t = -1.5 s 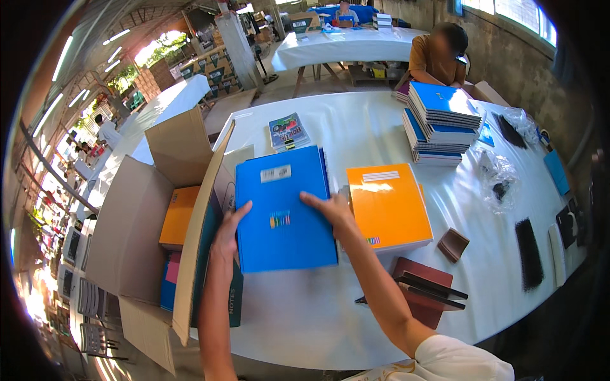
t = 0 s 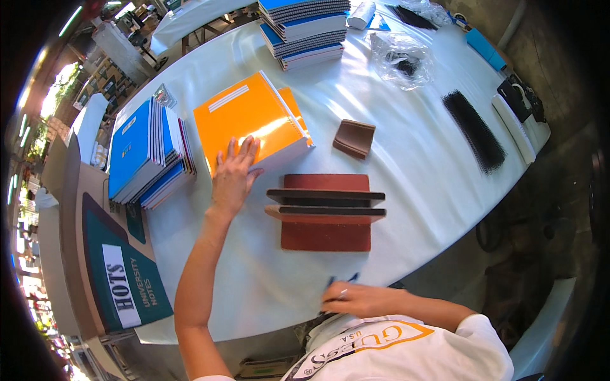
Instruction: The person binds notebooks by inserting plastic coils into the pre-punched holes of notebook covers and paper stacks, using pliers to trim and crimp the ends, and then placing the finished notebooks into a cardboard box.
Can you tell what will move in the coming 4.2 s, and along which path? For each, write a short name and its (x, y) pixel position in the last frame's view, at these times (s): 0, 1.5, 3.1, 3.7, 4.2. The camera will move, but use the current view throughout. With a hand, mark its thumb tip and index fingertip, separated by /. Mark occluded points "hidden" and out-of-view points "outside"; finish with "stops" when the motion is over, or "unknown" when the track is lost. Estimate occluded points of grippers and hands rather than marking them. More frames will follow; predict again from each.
orange notebook: (248, 122) (242, 121) (236, 114) (232, 113) (230, 113)
blue-handled pliers: (338, 289) (434, 199) stops
left hand: (261, 172)/(257, 140) (242, 165)/(247, 139) (266, 152)/(260, 106) (257, 149)/(247, 111) (255, 148)/(248, 113)
right hand: (343, 312)/(328, 308) (316, 166)/(309, 169) (266, 130)/(271, 112) (252, 133)/(259, 111) (249, 135)/(255, 110)

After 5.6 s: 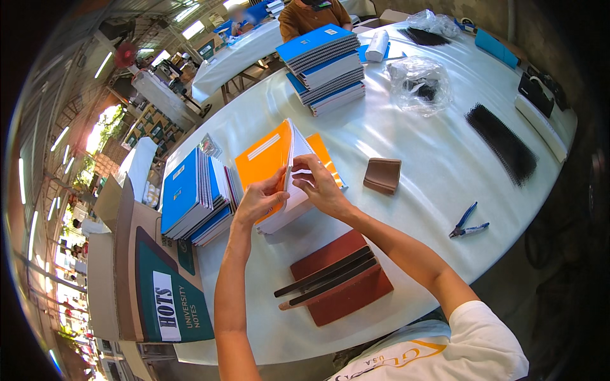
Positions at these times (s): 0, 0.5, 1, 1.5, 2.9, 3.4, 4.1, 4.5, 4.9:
orange notebook: (267, 164) (268, 163) (262, 165) (277, 251) (312, 275) (315, 281) (315, 270) stops
black spiral coil: hidden hidden hidden hidden hidden hidden (444, 202) (417, 206) (417, 197)
left hand: (290, 195)/(282, 168) (288, 188)/(279, 166) (248, 165)/(216, 154) (195, 274)/(189, 241) (305, 299)/(269, 279) (218, 322)/(175, 306) (361, 250)/(353, 220) (373, 242)/(362, 213) (370, 239)/(360, 212)
right hand: (295, 183)/(293, 163) (315, 174)/(317, 160) (283, 150)/(276, 131) (365, 230)/(352, 203) (394, 238)/(392, 204) (471, 125)/(471, 126) (408, 212)/(400, 206) (393, 225)/(385, 221) (394, 227)/(386, 225)

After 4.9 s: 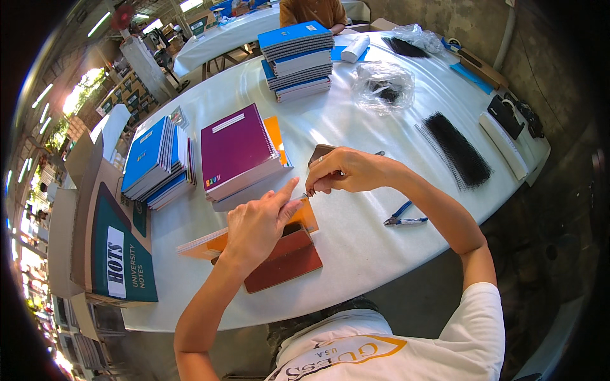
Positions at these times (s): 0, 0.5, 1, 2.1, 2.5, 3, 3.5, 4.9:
orange notebook: (246, 235) (247, 239) (247, 238) (250, 233) (254, 243) (249, 239) (251, 237) (261, 234)
small brown pad: (323, 155) (323, 155) (323, 155) (326, 174) (315, 173) (313, 205) (299, 201) (252, 213)
black spiral coil: (343, 171) (373, 184) (372, 179) (352, 195) (352, 195) (347, 212) (337, 205) (309, 213)
left hand: (298, 206)/(293, 181) (302, 215)/(297, 185) (305, 214)/(303, 183) (281, 220)/(284, 183) (270, 250)/(284, 218) (287, 228)/(276, 182) (293, 227)/(269, 174) (253, 237)/(220, 189)
right hand: (322, 199)/(314, 196) (325, 202)/(324, 193) (318, 206)/(319, 196) (331, 182)/(321, 171) (302, 192)/(317, 169) (346, 184)/(314, 186) (331, 200)/(303, 201) (277, 207)/(259, 209)

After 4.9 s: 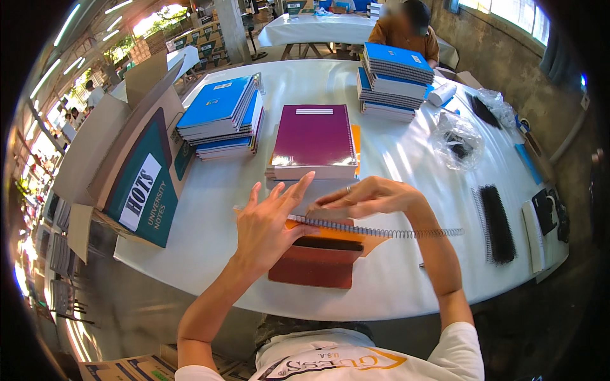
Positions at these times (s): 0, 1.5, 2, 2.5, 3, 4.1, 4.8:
orange notebook: (319, 231) (326, 232) (243, 164) (295, 221) (296, 223) (193, 202) (214, 236)
blue-handled pliers: (423, 265) hidden (433, 262) (398, 278) (336, 301) (430, 240) (435, 247)
small brown pad: (330, 211) (296, 197) (382, 192) stops
black spiral coil: (374, 231) (329, 222) (245, 144) (348, 243) (349, 245) (180, 176) (244, 229)
left hand: (314, 232)/(310, 174) (252, 216)/(256, 182) (171, 193)/(181, 163) (331, 285)/(338, 257) (326, 279)/(340, 254) (156, 210)/(149, 178) (337, 173)/(368, 158)
right hand: (357, 215)/(332, 208) (311, 204)/(302, 196) (418, 277)/(427, 249) (391, 289)/(398, 276) (331, 314)/(341, 298) (422, 236)/(427, 229) (377, 175)/(378, 171)

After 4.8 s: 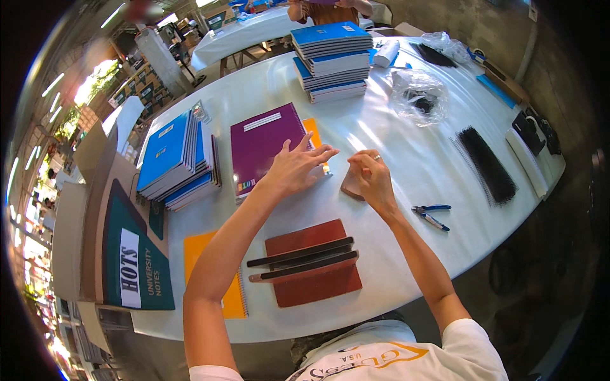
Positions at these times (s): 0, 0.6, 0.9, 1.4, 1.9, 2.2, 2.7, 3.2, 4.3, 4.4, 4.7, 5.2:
purple notebook: (267, 146) (274, 143) (274, 142) (274, 142) (262, 144) (261, 129) (300, 213) (315, 241) (302, 261) (302, 261) (302, 261) (304, 251)
black spiral coil: hidden hidden hidden hidden hidden hidden hidden hidden (472, 174) (474, 176) (470, 166) (419, 210)
left hand: (310, 176)/(336, 150) (308, 174)/(330, 155) (304, 171)/(326, 152) (306, 171)/(330, 152) (299, 142)/(306, 114) (230, 109)/(198, 100) (206, 255)/(192, 212) (240, 270)/(242, 251) (218, 299)/(153, 257) (235, 303)/(158, 255) (359, 266)/(338, 196) (357, 235)/(351, 214)
right hand: (352, 164)/(351, 160) (358, 181)/(353, 180) (357, 184)/(353, 182) (335, 172)/(330, 176) (290, 175)/(288, 155) (293, 127)/(292, 107) (376, 224)/(377, 210) (387, 233)/(385, 225) (459, 148)/(463, 146) (458, 149)/(462, 145) (447, 140)/(447, 141) (384, 223)/(378, 215)

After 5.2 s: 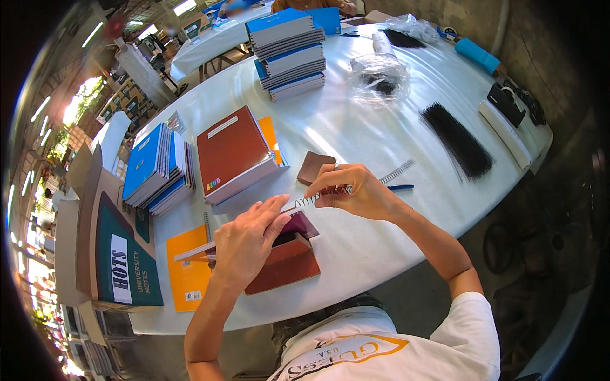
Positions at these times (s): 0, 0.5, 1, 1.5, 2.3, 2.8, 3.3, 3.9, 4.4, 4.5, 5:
small brown pad: (315, 168) (315, 168) (315, 168) (315, 168) (317, 192) (302, 205) (282, 212) (271, 204) (251, 216) (248, 210) (236, 216)
black spiral coil: (355, 189) (343, 188) (364, 197) (364, 196) (337, 204) (325, 209) (311, 215) (293, 213) (283, 212) (285, 210) (267, 215)
left hand: (287, 218)/(283, 199) (293, 225)/(287, 203) (293, 227)/(287, 203) (310, 233)/(307, 198) (290, 230)/(262, 179) (290, 231)/(265, 178) (275, 238)/(248, 187) (260, 243)/(224, 194) (249, 243)/(210, 197) (248, 242)/(208, 197) (234, 243)/(195, 202)
right hand: (318, 206)/(307, 197) (323, 210)/(313, 201) (334, 217)/(317, 208) (326, 226)/(332, 213) (327, 190)/(294, 187) (310, 201)/(289, 200) (289, 204)/(282, 201) (270, 201)/(255, 214) (254, 212)/(244, 216) (251, 211)/(247, 211) (234, 214)/(230, 215)

